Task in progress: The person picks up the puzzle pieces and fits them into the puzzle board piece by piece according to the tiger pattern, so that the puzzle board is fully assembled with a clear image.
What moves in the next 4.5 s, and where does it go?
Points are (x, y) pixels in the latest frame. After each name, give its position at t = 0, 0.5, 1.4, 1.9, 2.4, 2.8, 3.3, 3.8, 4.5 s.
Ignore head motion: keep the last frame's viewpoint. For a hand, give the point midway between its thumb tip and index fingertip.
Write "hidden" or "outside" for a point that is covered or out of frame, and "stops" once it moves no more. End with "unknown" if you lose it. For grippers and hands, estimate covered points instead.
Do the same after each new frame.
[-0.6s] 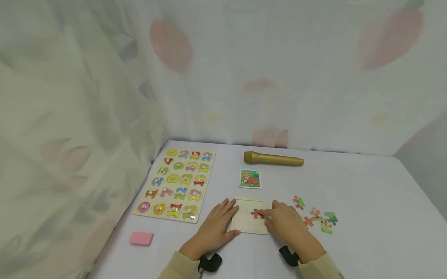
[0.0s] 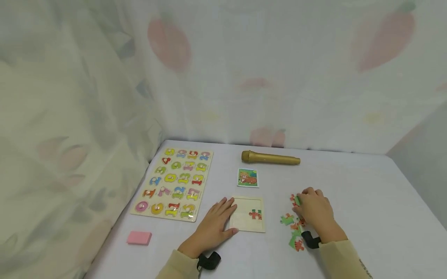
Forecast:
tiger-belly and grass puzzle piece: (295, 200) (280, 202) (244, 222) stops
green foliage corner puzzle piece: (327, 216) (327, 216) (327, 216) (320, 210) (314, 205) (257, 204) stops
right hand: (289, 203) (273, 203) (243, 230) unknown

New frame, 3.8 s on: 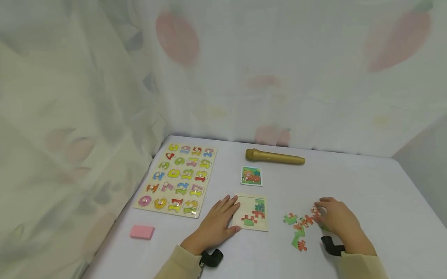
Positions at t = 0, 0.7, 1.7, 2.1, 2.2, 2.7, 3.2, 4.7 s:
tiger-face puzzle piece: (317, 209) (319, 206) (241, 203) (242, 207) stops
green edge puzzle piece with orange tab: (290, 219) (290, 219) (290, 219) (290, 219) (290, 219) (290, 219) (288, 218) (258, 196)

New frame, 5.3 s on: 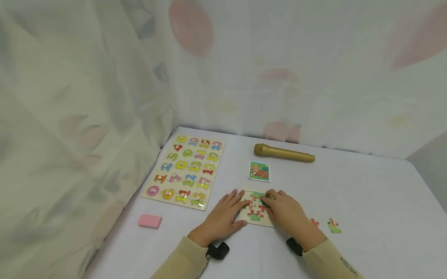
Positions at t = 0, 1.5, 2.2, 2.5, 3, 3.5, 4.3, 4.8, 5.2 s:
orange tiger-body puzzle piece: (314, 222) (309, 223) (296, 206) (278, 196) (258, 204) stops
right hand: (259, 204) (300, 226) (289, 202) (271, 192) (251, 202) (251, 205) (252, 216) (285, 234) (295, 241)

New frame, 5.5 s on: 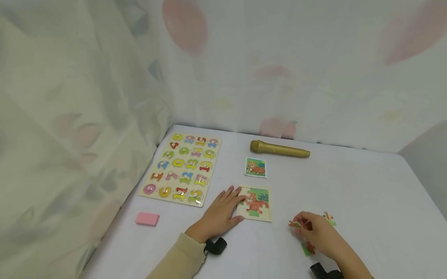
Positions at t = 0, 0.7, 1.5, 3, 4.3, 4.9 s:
tiger-ear corner puzzle piece: (296, 225) (254, 193) (245, 193) stops
tiger-hind-leg corner puzzle piece: (308, 249) hidden hidden hidden (265, 203) (264, 212)
right hand: (288, 229) (255, 195) (241, 191) unknown

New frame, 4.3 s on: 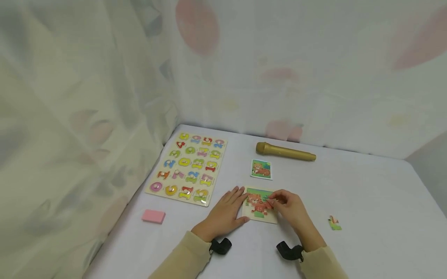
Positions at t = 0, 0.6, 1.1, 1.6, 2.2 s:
tiger-hind-leg corner puzzle piece: (270, 205) (269, 213) stops
right hand: (265, 200) (266, 210) (263, 218) (327, 229) unknown

